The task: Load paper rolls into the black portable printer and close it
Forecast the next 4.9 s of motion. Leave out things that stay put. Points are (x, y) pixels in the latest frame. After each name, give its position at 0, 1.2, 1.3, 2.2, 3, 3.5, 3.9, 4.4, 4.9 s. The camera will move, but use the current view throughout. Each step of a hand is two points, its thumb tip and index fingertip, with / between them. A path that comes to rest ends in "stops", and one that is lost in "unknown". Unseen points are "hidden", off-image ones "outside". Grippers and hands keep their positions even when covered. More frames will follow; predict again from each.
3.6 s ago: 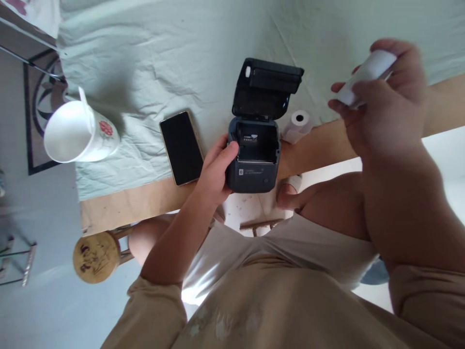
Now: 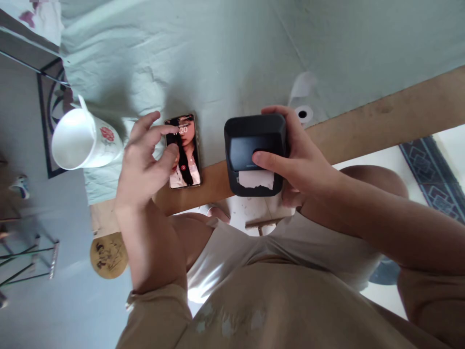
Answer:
black portable printer: (254, 155) (255, 156) (257, 156) (245, 152) (254, 149) (252, 149) (253, 145) (252, 142) (252, 141)
white paper roll with wide black core: (256, 179) (256, 180) (258, 182) (240, 178) (249, 150) (273, 154) (308, 121) (337, 94) (337, 94)
left hand: (174, 151)/(177, 129) (151, 146)/(166, 130) (180, 141)/(193, 125) (213, 138)/(228, 138) (225, 135)/(241, 136) (226, 137)/(240, 141) (218, 136)/(238, 140) (210, 133)/(241, 139) (210, 134)/(236, 137)
right hand: (250, 157)/(261, 116) (251, 159)/(260, 116) (252, 159)/(261, 114) (244, 170)/(254, 98) (265, 132)/(269, 129) (287, 156)/(283, 106) unknown

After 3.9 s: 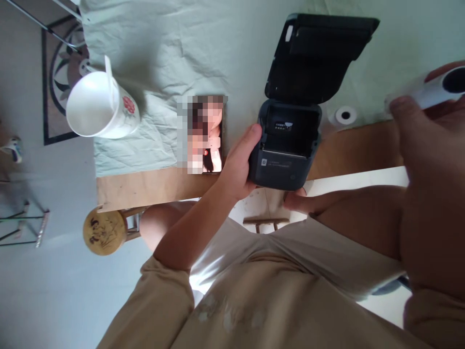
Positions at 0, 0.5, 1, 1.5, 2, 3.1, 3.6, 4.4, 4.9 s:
white paper roll with wide black core: (377, 116) (401, 94) stops
white paper roll with narrow core: (341, 119) (341, 119) (341, 121) (340, 123) (334, 122) (363, 111) (369, 109) (293, 136) (290, 141)
left hand: (251, 123)/(273, 130) (243, 119)/(274, 130) (242, 120)/(269, 128) (251, 119)/(269, 126) (251, 119)/(271, 127) (249, 116)/(278, 129) (261, 118)/(276, 129) (270, 126)/(275, 127) (285, 148)/(269, 122)

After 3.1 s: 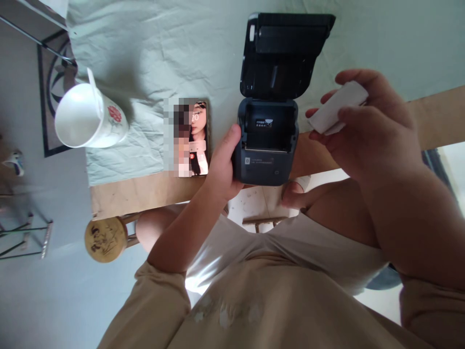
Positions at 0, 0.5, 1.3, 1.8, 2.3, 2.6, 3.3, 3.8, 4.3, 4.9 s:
black portable printer: (266, 135) (269, 135) (266, 137) (266, 134) (269, 136) (270, 140) (271, 143) (268, 141) (274, 138) (280, 142)
white paper roll with narrow core: (338, 108) (334, 106) (268, 137) (268, 141) (270, 146) (270, 168) (271, 172) (262, 171) (277, 141) (284, 147)
left hand: (228, 118)/(260, 129) (238, 120)/(257, 130) (247, 128)/(255, 128) (264, 149)/(250, 123) (266, 156)/(250, 121) (263, 150)/(252, 121) (240, 125)/(254, 131) (235, 122)/(251, 128) (259, 133)/(264, 129) (268, 139)/(270, 130)
right hand: (323, 121)/(336, 79) (300, 143)/(347, 90) (281, 143)/(279, 146) (276, 150)/(280, 129) unknown

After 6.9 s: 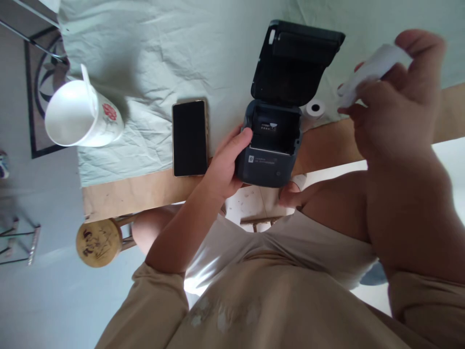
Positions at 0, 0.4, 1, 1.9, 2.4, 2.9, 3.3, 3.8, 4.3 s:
white paper roll with wide black core: (373, 74) (311, 111) (271, 139) (268, 173) (271, 173) (259, 169) (262, 171) (277, 141) (278, 148)
left hand: (250, 124)/(259, 131) (254, 122)/(260, 127) (263, 138)/(258, 128) (263, 139)/(260, 137) (258, 135)/(258, 133) (236, 122)/(244, 131) (239, 123)/(245, 133) (253, 124)/(264, 127) (262, 132)/(270, 128)
right hand: (356, 87)/(387, 46) (301, 130)/(307, 84) (268, 165)/(276, 157) (284, 152)/(285, 119) (277, 158)/(284, 124) (278, 163)/(281, 118) (276, 167)/(282, 117) (349, 101)/(347, 103) (280, 153)/(285, 134)

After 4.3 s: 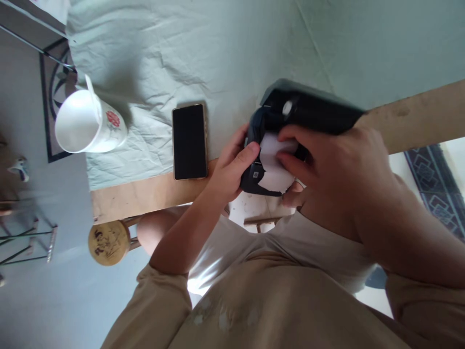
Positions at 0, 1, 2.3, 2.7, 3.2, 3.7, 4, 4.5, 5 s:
black portable printer: (272, 145) (265, 137) (267, 138) (267, 138) (271, 138) (269, 138) (271, 141) (268, 144) (272, 146)
white paper roll with wide black core: (276, 150) (361, 89) hidden (364, 88) stops
white paper roll with narrow core: (312, 116) (312, 116) hidden (272, 134) (274, 147) (272, 149) (273, 168) (267, 172) (271, 173)
left hand: (257, 136)/(266, 131) (234, 122)/(253, 133) (249, 128)/(255, 128) (251, 129)/(255, 127) (271, 158)/(258, 126) (271, 161)/(255, 125) (270, 166)/(256, 123) (260, 145)/(257, 130) (235, 125)/(250, 132)
right hand: (278, 156)/(283, 137) (336, 113)/(360, 75) unknown

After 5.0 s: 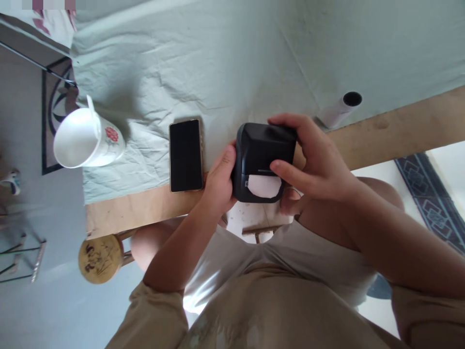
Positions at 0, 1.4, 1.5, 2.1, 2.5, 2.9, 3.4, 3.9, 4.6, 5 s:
white paper roll with wide black core: (341, 109) (341, 109) (341, 109) (341, 109) (341, 109) (341, 107) (352, 103) (318, 124) (261, 158) (265, 163)
white paper roll with narrow core: (264, 186) (273, 161) (275, 160) (311, 141) (307, 141) stops
left hand: (228, 141)/(244, 146) (257, 154)/(262, 144) (253, 151)/(259, 145) (241, 144)/(250, 146) (243, 143)/(250, 147) (243, 143)/(251, 148) (245, 144)/(251, 148) (247, 144)/(253, 145) (260, 161)/(252, 144) (263, 170)/(251, 143)
right hand: (272, 164)/(270, 124) (274, 169)/(276, 152) (280, 171)/(280, 145) (293, 153)/(298, 135) (334, 129)/(356, 85) (338, 124)/(353, 80) (341, 118)/(364, 77) unknown

